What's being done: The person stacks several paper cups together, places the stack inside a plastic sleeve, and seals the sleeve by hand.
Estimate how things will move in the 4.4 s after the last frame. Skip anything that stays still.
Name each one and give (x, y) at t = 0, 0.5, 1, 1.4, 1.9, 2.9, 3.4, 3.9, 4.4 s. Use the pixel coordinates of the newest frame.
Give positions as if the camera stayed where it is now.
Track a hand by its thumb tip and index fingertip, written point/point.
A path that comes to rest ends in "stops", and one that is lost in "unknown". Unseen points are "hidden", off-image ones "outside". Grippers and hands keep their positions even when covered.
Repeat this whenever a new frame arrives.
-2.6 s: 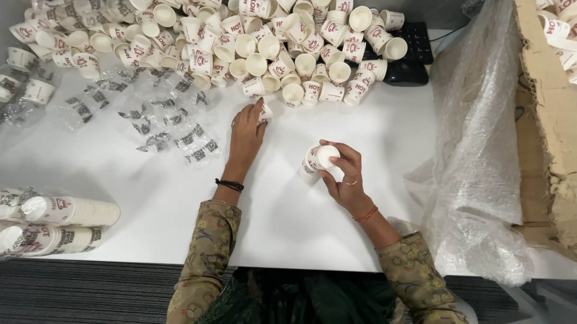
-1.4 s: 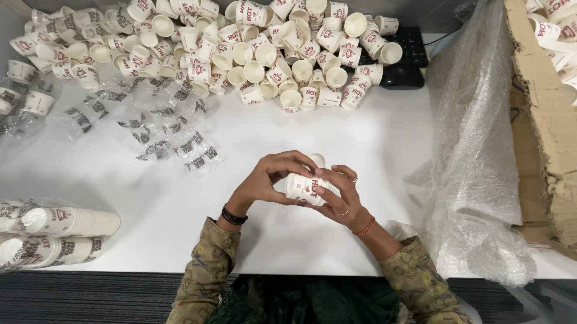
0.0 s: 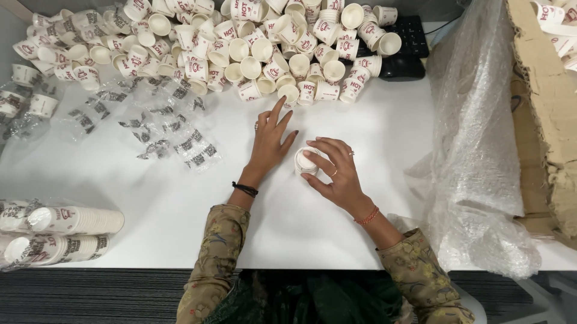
white paper cup: (288, 95) (281, 111) (294, 146) (310, 160) (311, 159) (311, 159) hidden hidden hidden
white paper cup: (327, 91) (327, 91) (327, 91) (327, 91) (317, 98) (291, 109) (295, 154) hidden hidden
white paper cup: hidden hidden hidden hidden hidden (278, 115) (267, 111) (286, 139) (305, 152)
white paper cup: hidden hidden hidden hidden hidden (286, 113) (275, 105) (274, 134) (262, 130)
left hand: (294, 135)/(291, 114) (276, 128)/(271, 108) (295, 166)/(296, 132) (304, 181)/(313, 145) (278, 132)/(293, 126) (275, 126)/(262, 110) (266, 120)/(258, 100) (274, 147)/(272, 124) (269, 147)/(267, 116)
right hand: (303, 173)/(308, 152) (322, 170)/(327, 144) (324, 161)/(325, 145) (334, 135)/(336, 120) (317, 116)/(324, 88) (307, 118)/(301, 100) (315, 161)/(295, 138) (290, 151)/(281, 119) (314, 167)/(302, 134)

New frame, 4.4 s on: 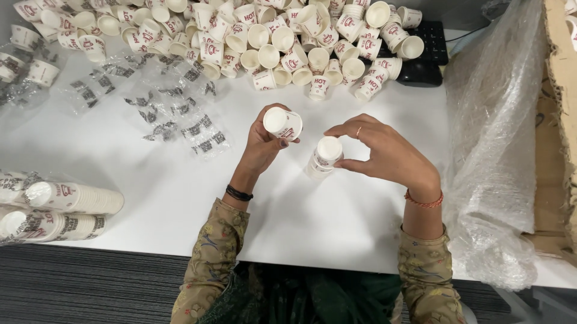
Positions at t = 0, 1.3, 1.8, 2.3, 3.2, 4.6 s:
clear printed plastic sleeve: (202, 135) (202, 135) (202, 135) (202, 135) (202, 135) (207, 94)
white paper cup: (282, 123) (323, 155) (323, 155) hidden hidden hidden
white paper cup: (368, 88) (369, 99) (370, 86) (330, 146) (322, 151) hidden
white paper cup: (318, 87) (318, 87) (318, 87) (318, 87) (318, 85) (322, 157)
left hand: (289, 141)/(288, 109) (287, 121)/(314, 126) (304, 140)/(314, 126) (323, 176)/(328, 130) (298, 129)/(303, 124) (211, 105)/(185, 80)
right hand: (336, 166)/(327, 132) (367, 111)/(368, 91) (369, 98)/(379, 71) (340, 162)/(330, 136) (320, 113)/(313, 85) (334, 141)/(329, 105)

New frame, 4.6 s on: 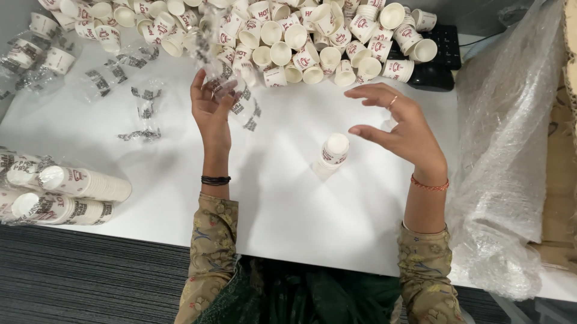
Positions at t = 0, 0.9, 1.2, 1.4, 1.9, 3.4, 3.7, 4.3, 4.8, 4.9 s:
stack of paper cups: (331, 156) (331, 156) (331, 156) (331, 156) (331, 156) (326, 148) (315, 166) (332, 191) (311, 197) (308, 193)
clear printed plastic sleeve: (227, 83) (269, 248) (334, 283) (336, 288) (300, 268) (331, 145) (316, 167) (334, 196) (312, 204) (309, 200)
left hand: (230, 94)/(207, 69) (258, 228)/(279, 202) (310, 227)/(316, 215) (312, 234)/(316, 222) (308, 218)/(310, 207) (314, 172)/(308, 141) (321, 188)/(309, 158) (327, 232)/(320, 214) (332, 249)/(332, 244) (326, 240)/(326, 230)
right hand: (350, 132)/(348, 97) (320, 220)/(322, 200) (320, 226)/(320, 220) (326, 226)/(327, 215) (338, 225)/(337, 221) (334, 166)/(331, 160) (331, 211)/(337, 181) (335, 217)/(348, 205) (338, 220)/(348, 215) (337, 221)/(341, 218)

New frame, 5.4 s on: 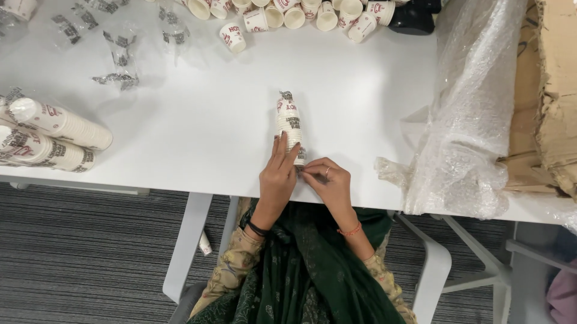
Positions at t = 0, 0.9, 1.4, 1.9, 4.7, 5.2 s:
stack of paper cups: (289, 131) (304, 134) (245, 140) (79, 153) (85, 164) (85, 164)
clear printed plastic sleeve: (289, 129) (304, 132) (244, 139) (79, 153) (85, 164) (85, 164)
left hand: (290, 161)/(297, 144) (299, 173)/(302, 166) (261, 161)/(216, 131) (118, 159)/(57, 165) unknown
right hand: (306, 173)/(305, 168) (311, 168)/(317, 142) (303, 169)/(308, 151) (304, 166)/(316, 144) (303, 175)/(300, 163) (387, 36)/(393, 25)

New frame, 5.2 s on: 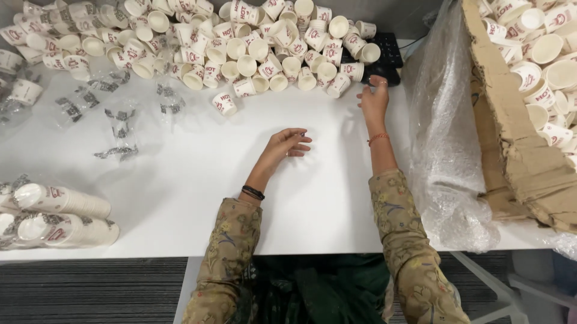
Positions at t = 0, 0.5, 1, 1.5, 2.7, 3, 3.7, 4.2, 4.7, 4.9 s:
white paper cup: (352, 71) (359, 94) (306, 130) (289, 146) (298, 157) hidden hidden hidden hidden hidden
white paper cup: hidden hidden (317, 130) (317, 125) (305, 137) (301, 143) (296, 145) (297, 154) hidden hidden
white paper cup: hidden hidden hidden (329, 128) (322, 137) (318, 143) (324, 134) (312, 134) (298, 150) (298, 150)
white paper cup: (338, 86) (338, 86) (338, 86) (338, 86) (338, 86) (338, 86) (338, 86) (338, 86) (338, 86) (320, 110)
left hand: (300, 135)/(306, 133) (299, 135)/(307, 133) (304, 140)/(299, 120) (295, 155)/(293, 132) (303, 151)/(299, 128) (306, 153)/(304, 129) (302, 160)/(301, 138) (300, 171)/(300, 142) (291, 174)/(293, 135) (293, 171)/(292, 133)
right hand: (363, 86)/(367, 76) (361, 102)/(369, 97) (319, 137)/(318, 119) (328, 132)/(329, 120) (319, 143)/(320, 130) (313, 153)/(310, 131) (320, 143)/(327, 125) (314, 142)/(321, 127) (312, 142)/(310, 132) (322, 135)/(321, 124)

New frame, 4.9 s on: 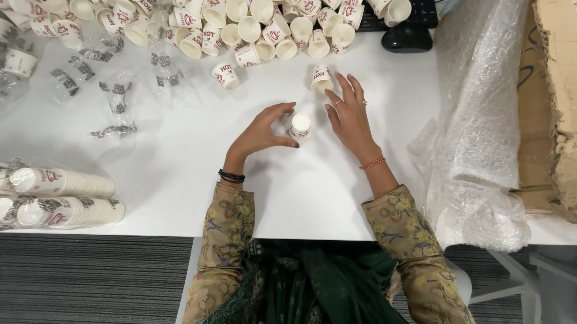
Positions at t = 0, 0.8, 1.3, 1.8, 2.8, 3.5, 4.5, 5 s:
white paper cup: (322, 78) (329, 98) (319, 110) (333, 88) (302, 122) hidden hidden hidden
white paper cup: hidden (323, 96) (295, 100) (299, 116) hidden hidden hidden hidden
white paper cup: (225, 76) (225, 76) (225, 76) (225, 76) (225, 75) (296, 114) (305, 126) (305, 126)
left hand: (296, 146)/(295, 103) (287, 107)/(287, 90) (282, 107)/(282, 90) (296, 124)/(298, 101) (240, 93)/(230, 68) (284, 112)/(288, 109) (226, 70)/(194, 54) (204, 25)/(184, 18)
right hand: (328, 106)/(326, 92) (343, 93)/(349, 87) (327, 105)/(333, 99) (339, 102)/(339, 70) (313, 116)/(309, 104) (317, 121)/(309, 105) (324, 108)/(310, 110) (324, 104)/(311, 106)

